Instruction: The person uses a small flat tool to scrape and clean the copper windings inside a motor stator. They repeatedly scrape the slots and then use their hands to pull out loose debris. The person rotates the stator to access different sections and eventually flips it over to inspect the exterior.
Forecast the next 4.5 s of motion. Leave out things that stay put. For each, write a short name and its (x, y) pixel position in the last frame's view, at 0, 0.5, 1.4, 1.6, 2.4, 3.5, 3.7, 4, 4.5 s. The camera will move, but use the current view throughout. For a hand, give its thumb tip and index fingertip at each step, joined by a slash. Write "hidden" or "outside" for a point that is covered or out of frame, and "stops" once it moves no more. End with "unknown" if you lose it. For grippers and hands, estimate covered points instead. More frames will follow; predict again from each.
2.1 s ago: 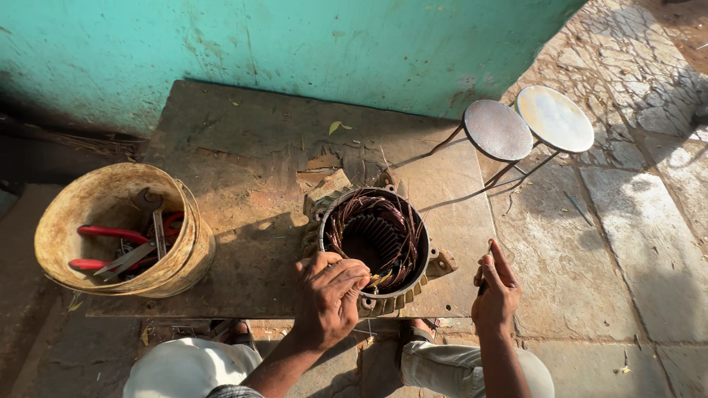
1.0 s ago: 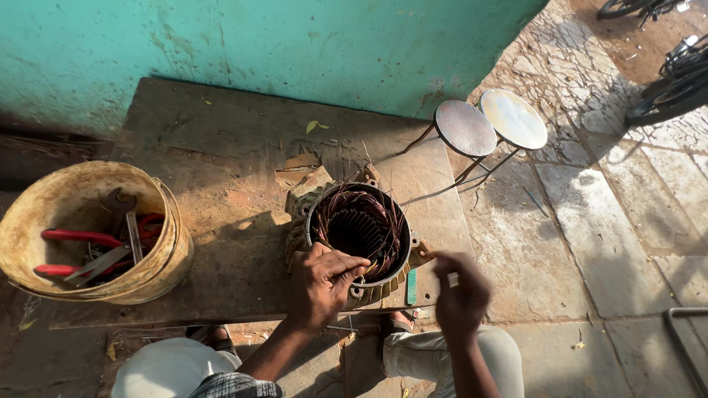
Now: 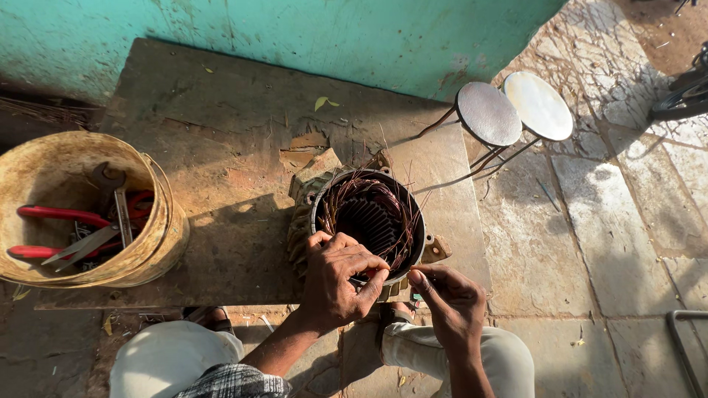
right hand: (414, 276)/(414, 268) (412, 269)/(407, 276) (385, 291)/(390, 280) (388, 292)/(381, 288) (395, 285)/(401, 279) (409, 271)/(405, 279) (419, 257)/(411, 261) (414, 273)/(412, 262) (395, 268)/(400, 268)

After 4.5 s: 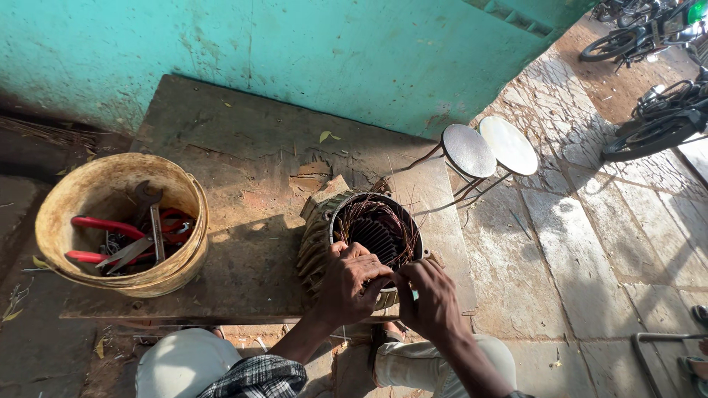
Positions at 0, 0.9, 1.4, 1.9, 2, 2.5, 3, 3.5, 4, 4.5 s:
left hand: (389, 279)/(391, 278) (389, 286)/(388, 282) (389, 285)/(387, 285) (388, 289)/(386, 288) (387, 289)/(385, 288) (389, 289)/(386, 288) (385, 286)/(386, 281) (385, 281)/(385, 279) (390, 264)/(389, 265) (367, 255)/(374, 247)
right hand: (396, 276)/(401, 277) (416, 272)/(411, 268) (413, 294)/(417, 297) (398, 315)/(412, 318) (398, 323)/(415, 327) (396, 304)/(407, 318) (399, 304)/(409, 314) (423, 270)/(431, 284) (386, 286)/(387, 271) (379, 274)/(378, 269)

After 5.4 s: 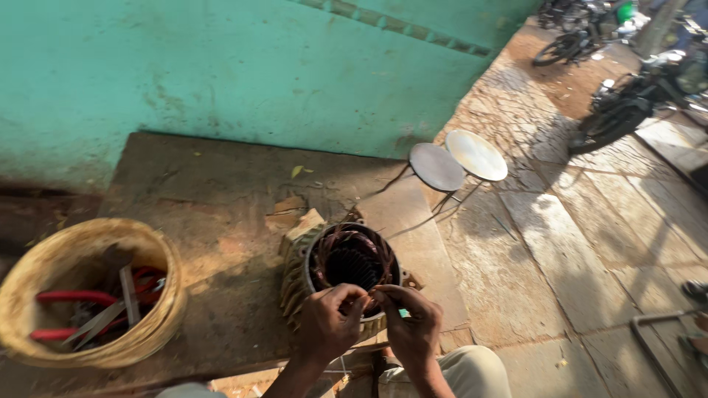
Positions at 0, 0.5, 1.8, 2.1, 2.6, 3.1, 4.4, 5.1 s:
green utility knife: (404, 313) (404, 313) (443, 301) (426, 331) (368, 338) (372, 337) (403, 301) (363, 370)
left hand: (368, 296)/(363, 296) (358, 290)/(355, 286) (353, 304)/(350, 298) (354, 309)/(351, 302) (352, 316)/(352, 306) (349, 316)/(354, 309) (330, 337)/(355, 321) (337, 335)/(358, 323)
right hand: (378, 294)/(377, 286) (403, 276)/(402, 268) (440, 303)/(444, 287) (424, 333)/(426, 314) (368, 354)/(371, 303) (361, 325)/(358, 298) (378, 324)/(374, 299) (365, 372)/(373, 339)

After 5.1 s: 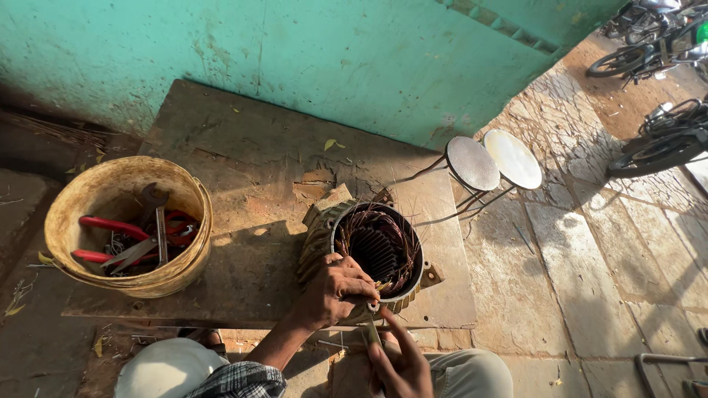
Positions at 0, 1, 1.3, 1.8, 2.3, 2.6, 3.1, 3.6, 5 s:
green utility knife: (375, 343) (392, 308) (460, 300) (440, 301) (419, 302) (395, 321) (360, 348) (392, 358) (435, 285)
left hand: (355, 306)/(377, 298) (366, 303)/(377, 294) (376, 306)/(377, 296) (374, 304)/(376, 297) (365, 312)/(377, 297) (366, 313)/(376, 307) (356, 304)/(378, 293) (372, 308)/(380, 300) (365, 307)/(376, 298)
right hand: (375, 345)/(385, 317) (390, 308)/(378, 291) (466, 317)/(465, 287) (404, 311)/(424, 296) (380, 317)/(374, 297) (452, 374)/(447, 359) (373, 314)/(380, 289) (400, 362)/(409, 324) (399, 314)/(395, 296)

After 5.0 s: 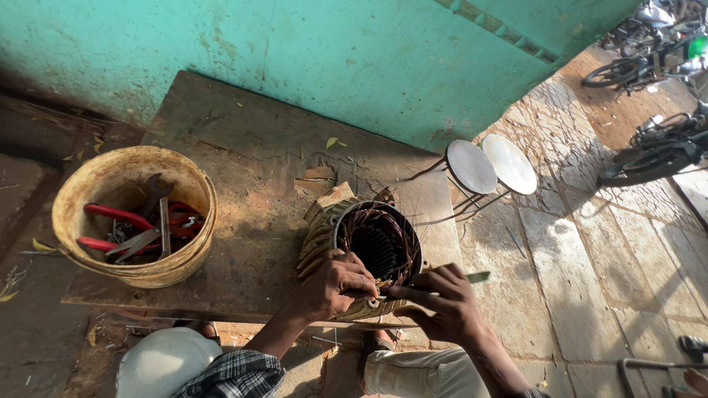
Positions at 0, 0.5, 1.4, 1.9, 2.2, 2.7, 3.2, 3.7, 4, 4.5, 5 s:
green utility knife: (437, 285) hidden hidden (453, 359) (392, 318) (409, 325) (430, 335) (415, 282) (476, 313) (415, 273) hidden
left hand: (366, 303)/(376, 295) (370, 308)/(374, 301) (373, 304)/(375, 295) (369, 299)/(372, 293) (370, 298)/(374, 294) (369, 301)/(371, 295) (369, 305)/(372, 297) (365, 306)/(373, 297) (370, 310)/(375, 302) (366, 312)/(374, 300) (371, 284)/(371, 282)
right hand: (399, 312)/(397, 294) (433, 361)/(435, 339) (408, 350)/(411, 306) (452, 334)/(448, 308) (379, 309)/(411, 287) (410, 320)/(435, 299) (391, 337)/(394, 324) (377, 311)/(365, 295) (416, 344)/(411, 335) (385, 338)/(363, 330) (398, 323)/(411, 299)

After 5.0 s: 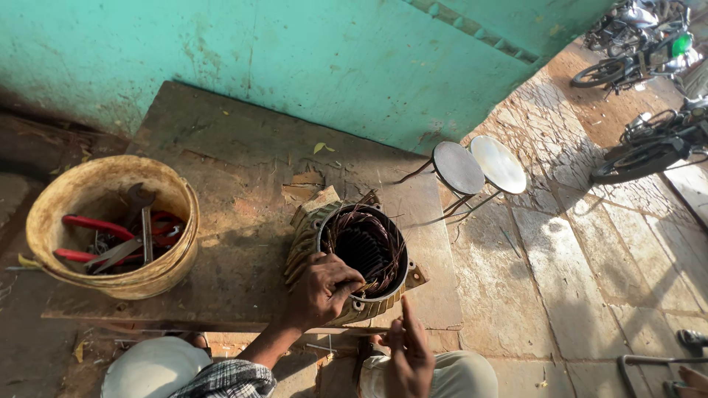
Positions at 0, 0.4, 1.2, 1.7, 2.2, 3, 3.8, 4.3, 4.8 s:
green utility knife: hidden hidden (396, 270) (427, 245) (399, 275) (401, 289) (370, 334) (349, 378) (343, 384)
left hand: (361, 285)/(362, 283) (352, 288)/(357, 287) (349, 293)/(351, 288) (347, 291)/(351, 291) (348, 291)/(351, 286) (344, 290)/(353, 287) (347, 289)/(354, 289) (343, 309)/(366, 298) (342, 312)/(370, 303)
right hand: (392, 324)/(404, 299) (369, 333)/(370, 306) (367, 309)/(346, 295) (404, 280)/(381, 261) (362, 305)/(346, 289) (372, 302)/(359, 280) (364, 337)/(366, 312) (314, 389)/(306, 367) (307, 394)/(302, 377)

